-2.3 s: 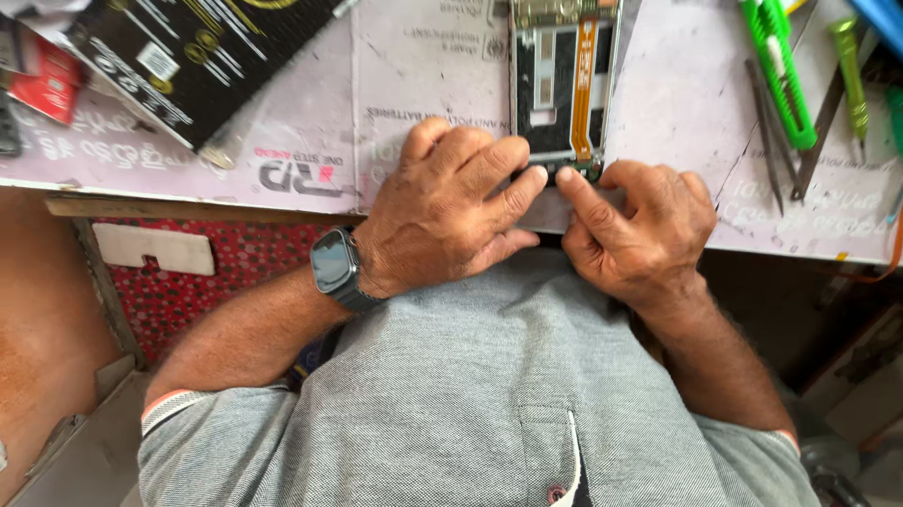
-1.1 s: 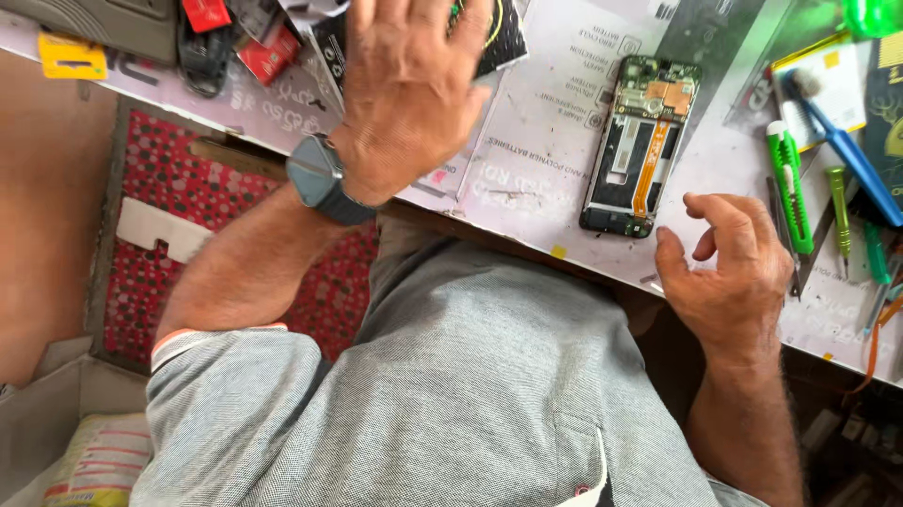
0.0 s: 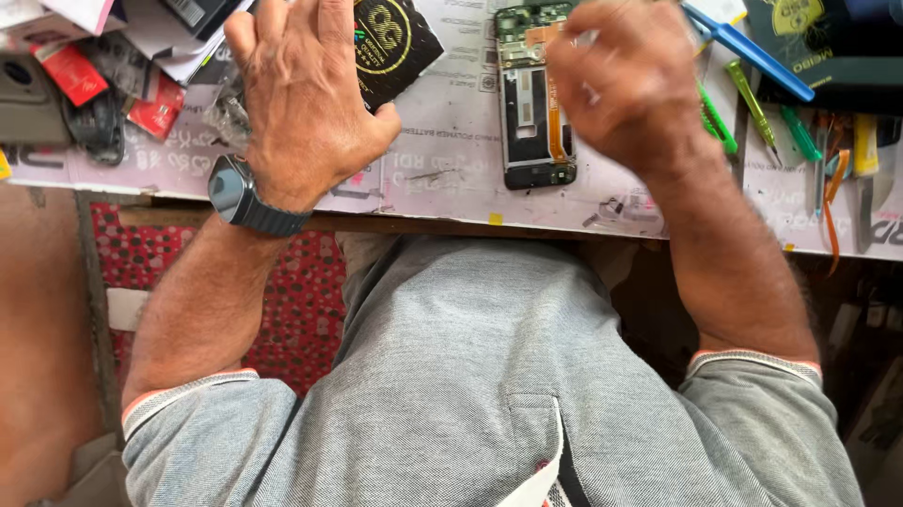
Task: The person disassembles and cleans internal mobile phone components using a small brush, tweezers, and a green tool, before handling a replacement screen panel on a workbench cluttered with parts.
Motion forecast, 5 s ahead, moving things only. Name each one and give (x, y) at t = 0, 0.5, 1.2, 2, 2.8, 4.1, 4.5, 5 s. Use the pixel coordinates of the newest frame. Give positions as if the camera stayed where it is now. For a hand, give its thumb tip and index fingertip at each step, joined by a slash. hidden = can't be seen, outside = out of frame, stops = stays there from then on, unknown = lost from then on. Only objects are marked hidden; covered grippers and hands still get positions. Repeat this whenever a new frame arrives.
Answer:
black and gold packaging box: (364, 56) (486, 84) (490, 79) (451, 90) (485, 47) (457, 70) stops
left hand: (372, 102)/outside (478, 120)/(499, 26) (464, 129)/(511, 17) (464, 149)/(477, 38) (524, 151)/(494, 30) (512, 171)/(506, 10) (552, 188)/(570, 33) (588, 181)/(604, 50)
right hand: (562, 59)/(559, 58) (570, 82)/(562, 67) (549, 71)/(544, 71) outside (559, 104)/(516, 105) (596, 140)/(563, 127) outside outside

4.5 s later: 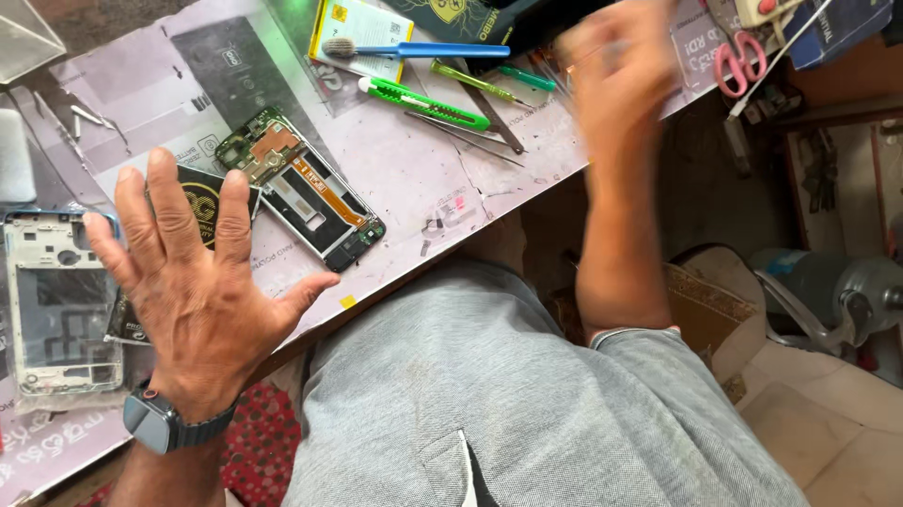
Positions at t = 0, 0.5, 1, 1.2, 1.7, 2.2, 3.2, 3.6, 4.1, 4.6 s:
black phone screen panel: hidden (664, 25) (290, 154) (252, 189) (253, 191) (240, 174) (174, 227) (191, 226) (203, 230) (221, 216)
left hand: (339, 281)/(238, 172) (357, 260)/(273, 168) (211, 227)/(211, 202) (161, 229)/(174, 217) (149, 240)/(167, 216) (158, 228)/(157, 207) (19, 213)/(154, 159) (53, 208)/(163, 175) (63, 209)/(173, 174) (96, 200)/(220, 152)
right hand: (586, 46)/(594, 36) outside/(804, 2) (378, 89)/(369, 55) (334, 157)/(302, 109) (339, 166)/(312, 130) (334, 153)/(325, 124) (266, 263)/(207, 259) (312, 257)/(262, 253) (307, 265)/(263, 215) (293, 282)/(225, 176)

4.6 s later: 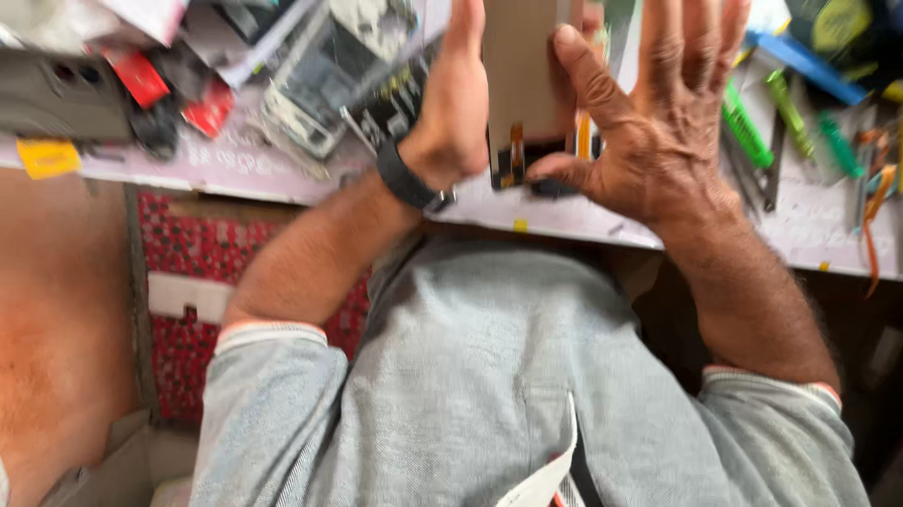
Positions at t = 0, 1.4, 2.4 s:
black phone screen panel: (529, 77) (593, 62) (689, 137)
left hand: outside/(575, 18) (570, 37)/(567, 51) (572, 114)/(582, 74)
right hand: (536, 178)/(561, 43) (636, 78)/(613, 57) (740, 147)/(735, 119)

